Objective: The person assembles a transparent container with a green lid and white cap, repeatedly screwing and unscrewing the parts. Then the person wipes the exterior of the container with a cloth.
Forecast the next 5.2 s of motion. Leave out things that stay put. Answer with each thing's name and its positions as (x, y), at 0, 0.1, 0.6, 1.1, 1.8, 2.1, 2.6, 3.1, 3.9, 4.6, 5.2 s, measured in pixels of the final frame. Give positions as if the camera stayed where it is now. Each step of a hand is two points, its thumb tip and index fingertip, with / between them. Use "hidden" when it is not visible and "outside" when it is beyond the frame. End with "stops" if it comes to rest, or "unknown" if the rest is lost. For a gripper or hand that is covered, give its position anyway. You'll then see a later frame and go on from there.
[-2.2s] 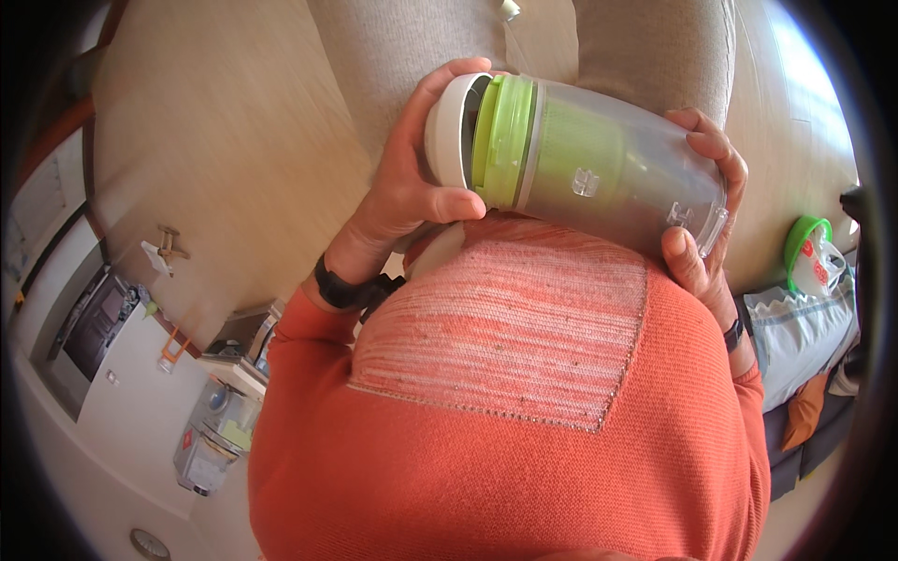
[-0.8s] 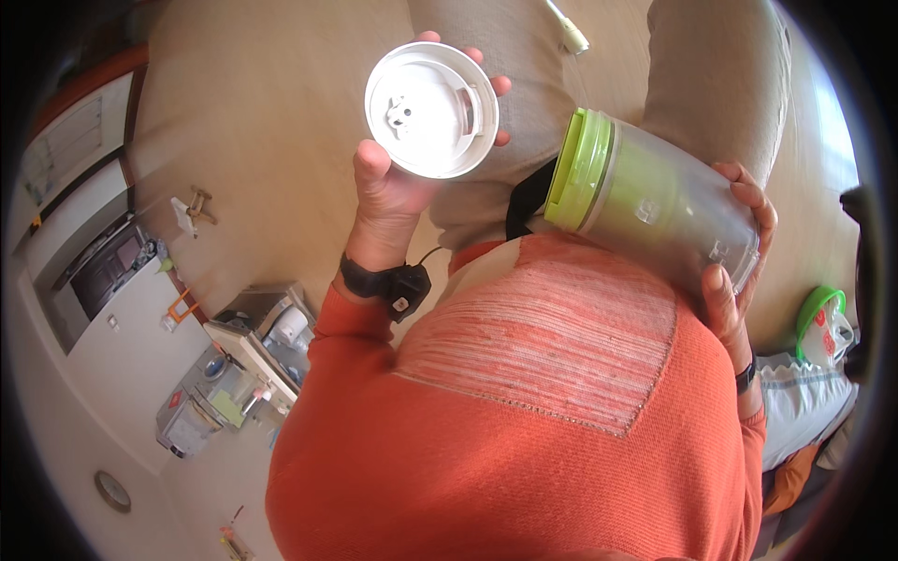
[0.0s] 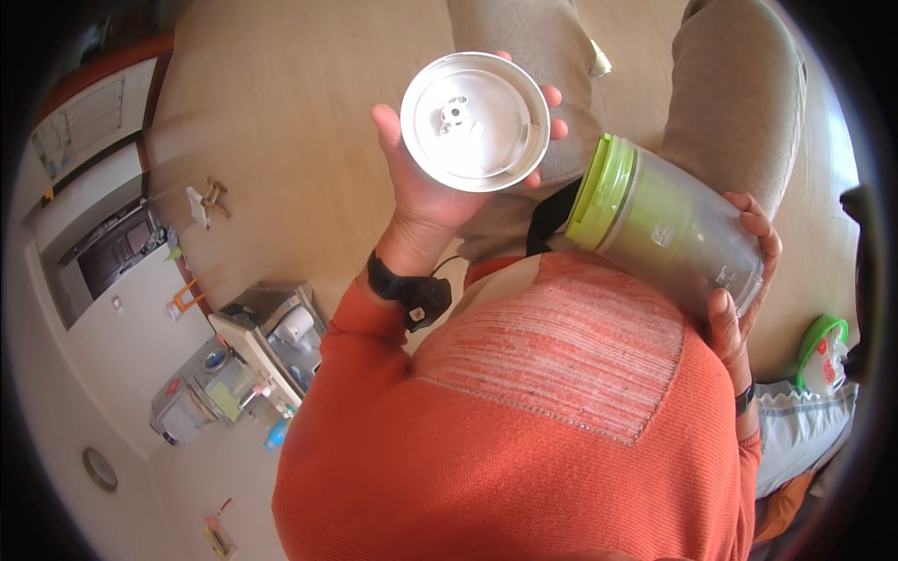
transparent dust canister with green filter: (665, 227) (665, 228) (660, 236) (664, 234) (665, 230) (667, 230) (665, 225) (693, 207) (709, 183) (727, 170) (707, 195)
round white canister lid: (474, 122) (474, 125) (498, 133) (522, 157) (499, 132) (498, 136) (501, 137) (518, 135) (548, 135) (591, 105) (560, 114)
left hand: (344, 107)/(507, 58) (343, 107)/(510, 58) (379, 103)/(527, 73) (451, 121)/(558, 100) (379, 94)/(533, 77) (380, 100)/(533, 75) (408, 105)/(535, 74) (434, 104)/(540, 71) (487, 114)/(558, 84) (538, 48)/(607, 55) (498, 88)/(577, 68)
right hand: (716, 299)/(747, 208) (718, 301)/(748, 210) (698, 328)/(748, 228) (700, 327)/(749, 228) (711, 319)/(757, 224) (715, 317)/(758, 221) (714, 309)/(759, 217) (767, 290)/(775, 203) (789, 234)/(766, 185) (803, 213)/(767, 174) (783, 281)/(794, 176)

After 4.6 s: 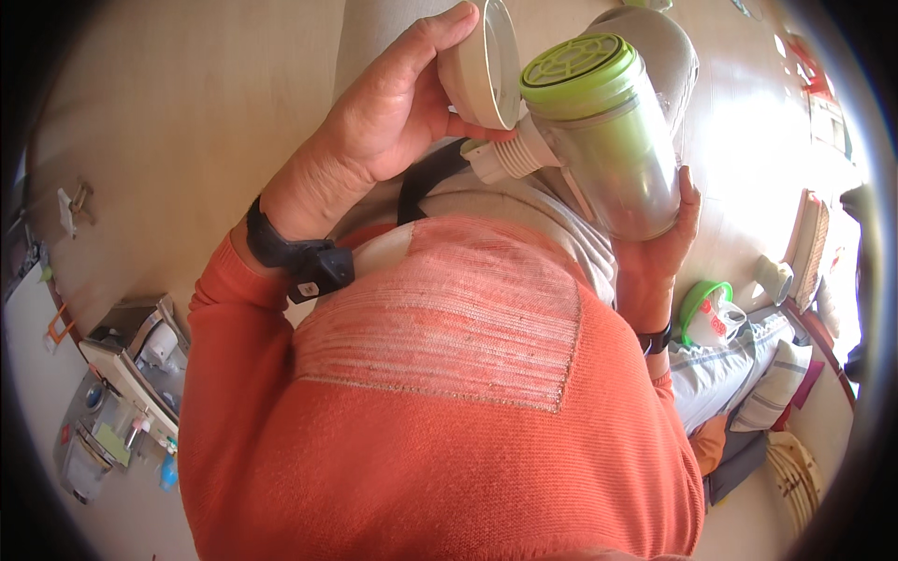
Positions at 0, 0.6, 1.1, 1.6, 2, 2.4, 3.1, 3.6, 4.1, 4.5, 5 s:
transparent dust canister with green filter: (606, 140) (593, 147) (590, 156) (594, 166) (591, 166) (597, 173) (600, 187) (601, 194) (620, 154) (564, 85) (547, 113)
round white canister lid: (483, 63) (450, 69) (477, 81) (488, 96) (481, 91) (490, 98) (498, 123) (499, 135) (587, 56) outside outside
left hand: (447, 2)/(506, 25) (399, 32)/(473, 35) (492, 129)/(501, 21) (496, 172)/(507, 22) (497, 166)/(499, 19) (488, 191)/(512, 29) (494, 226)/(527, 60) (512, 234)/(529, 76) (614, 156)/outside outside outside
right hand: (687, 173)/(647, 144) (680, 212)/(680, 136) (672, 219)/(674, 142) (666, 240)/(675, 152) (669, 233)/(672, 153) (676, 224)/(665, 147) (672, 241)/(665, 157) (673, 252)/(670, 164) (700, 189)/(662, 124) (636, 77)/(557, 39) (581, 93)/(520, 68)

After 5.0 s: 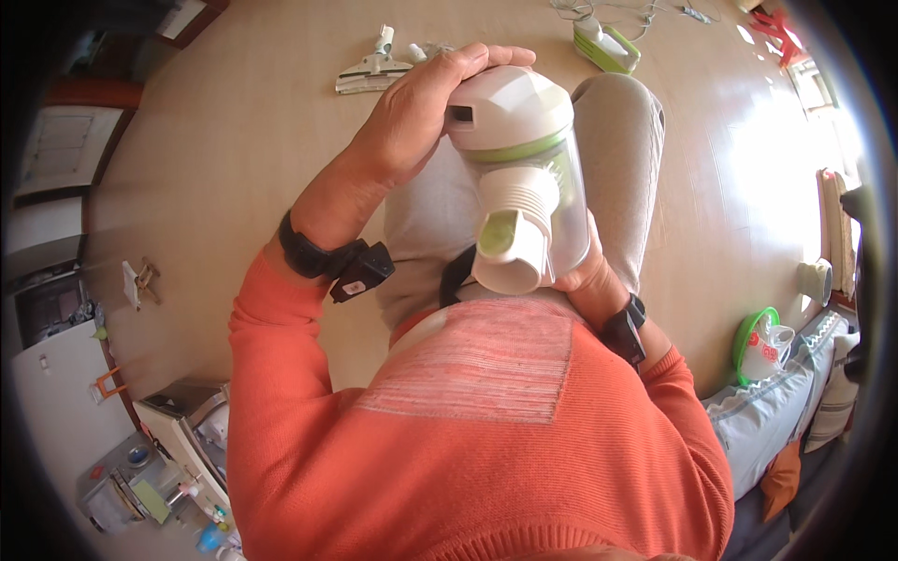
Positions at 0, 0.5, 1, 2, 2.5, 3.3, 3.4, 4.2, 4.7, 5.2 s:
transparent dust canister with green filter: (537, 203) (544, 213) (546, 193) (597, 341) (549, 199) (551, 202) (547, 193) (549, 201) (577, 197) (527, 225)
round white canister lid: (509, 109) (533, 136) (455, 162) (418, 381) (392, 205) (423, 200) (422, 193) (533, 103) (608, 114) (512, 135)
left hand: (471, 44)/(527, 62) (548, 100)/(562, 86) (437, 86)/(477, 97) (411, 425)/(500, 273) (431, 287)/(391, 116) (463, 269)/(427, 129) (460, 256)/(430, 125) (389, 79)/(438, 50) (495, 198)/(498, 104) (501, 249)/(506, 204)
right hand: (560, 179)/(510, 173) (561, 183)/(513, 178) (620, 170)/(575, 149) (662, 380)/(690, 319) (613, 302)/(655, 120) (607, 247)/(616, 139) (604, 234)/(608, 138) (584, 158)/(511, 155) (583, 158)/(517, 151) (604, 176)/(523, 152)

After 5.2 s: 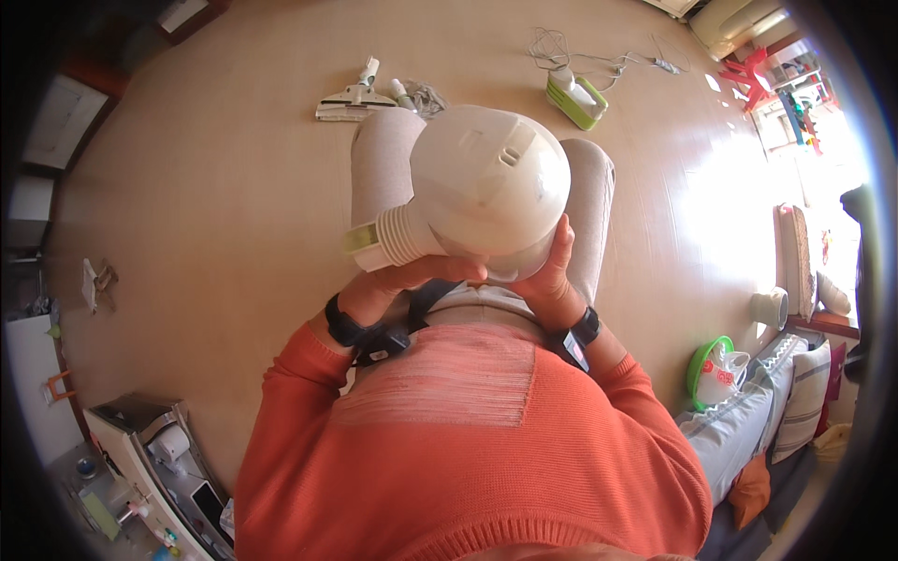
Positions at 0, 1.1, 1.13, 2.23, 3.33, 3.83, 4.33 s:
transparent dust canister with green filter: (498, 258) (438, 211) (439, 210) (442, 233) (294, 82) (261, 135) (307, 145)
round white canister lid: (491, 175) (406, 112) (409, 111) (505, 201) (249, 28) (212, 83) (287, 90)
left hand: (478, 277)/(483, 236) (357, 197)/(446, 150) (363, 193)/(449, 147) (427, 222)/(450, 165) (221, 73)/(250, 55) (195, 115)/(215, 113) (245, 104)/(260, 112)
right hand: (569, 217)/(496, 192) (481, 292)/(483, 196) (482, 291)/(484, 195) (482, 284)/(537, 148) (503, 189)/(506, 165) (576, 129)/(590, 111) (593, 121)/(602, 111)

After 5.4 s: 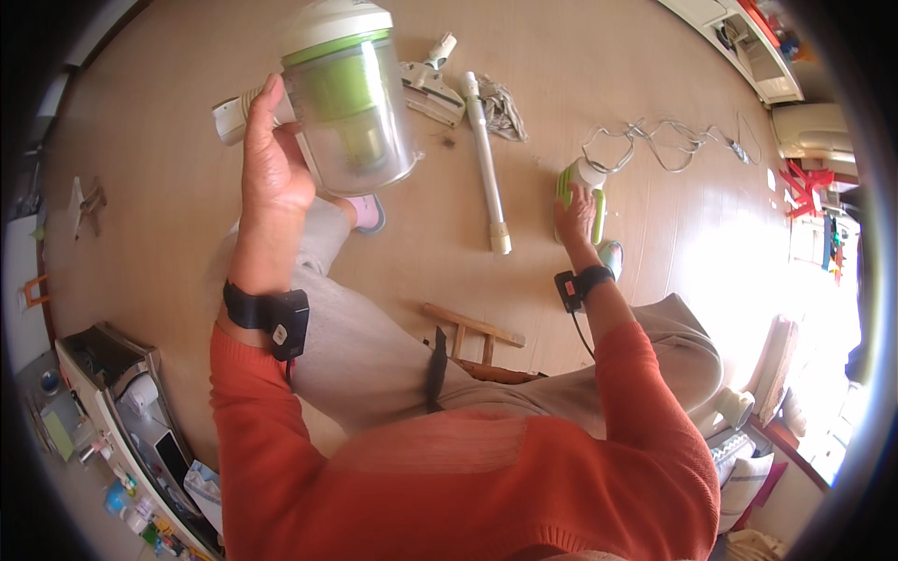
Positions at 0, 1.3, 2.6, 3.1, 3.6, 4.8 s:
transparent dust canister with green filter: (351, 115) (393, 108) (408, 256) stops
round white canister lid: (334, 24) (442, 8) (455, 244) stops
green and white corded vacuum motor unit: (581, 196) (584, 196) (584, 196) (572, 198) (560, 251) (589, 238)
frayed beige cloth: (500, 111) (508, 125) (662, 323) (700, 322) (705, 308) (671, 293)
left hand: (272, 77)/(291, 78) (306, 91)/(318, 92) (391, 208)/(364, 193) (581, 192)/(576, 193) (593, 203)/(583, 220) (593, 238)/(582, 226)
right hand: (558, 202)/(574, 183) (524, 117)/(527, 116) (710, 315)/(700, 304) (737, 323)/(732, 307) (745, 303)/(741, 286) (760, 282)/(757, 278)

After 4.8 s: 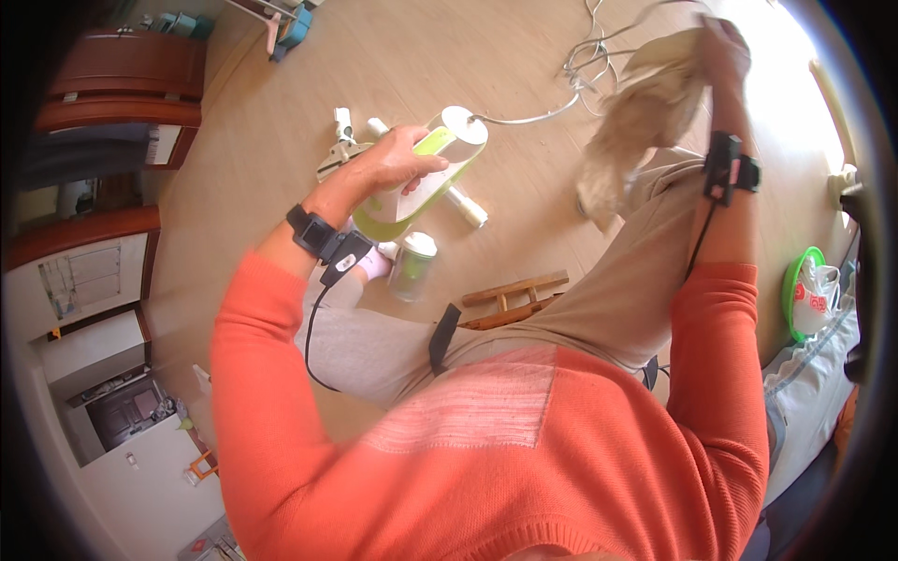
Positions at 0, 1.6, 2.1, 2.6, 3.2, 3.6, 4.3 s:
green and white corded vacuum motor unit: (421, 173) (404, 114) (429, 101) (408, 120) (403, 130) (388, 142) (385, 164)
frayed beige cloth: (643, 123) hidden (390, 94) outside (436, 44) (438, 93) (433, 128)
left hand: (446, 163)/(439, 163) (420, 76)/(422, 74) (444, 78)/(445, 67) (361, 58)/(397, 75) (379, 62)/(413, 88) (413, 81)/(421, 107) (406, 120)/(409, 138)

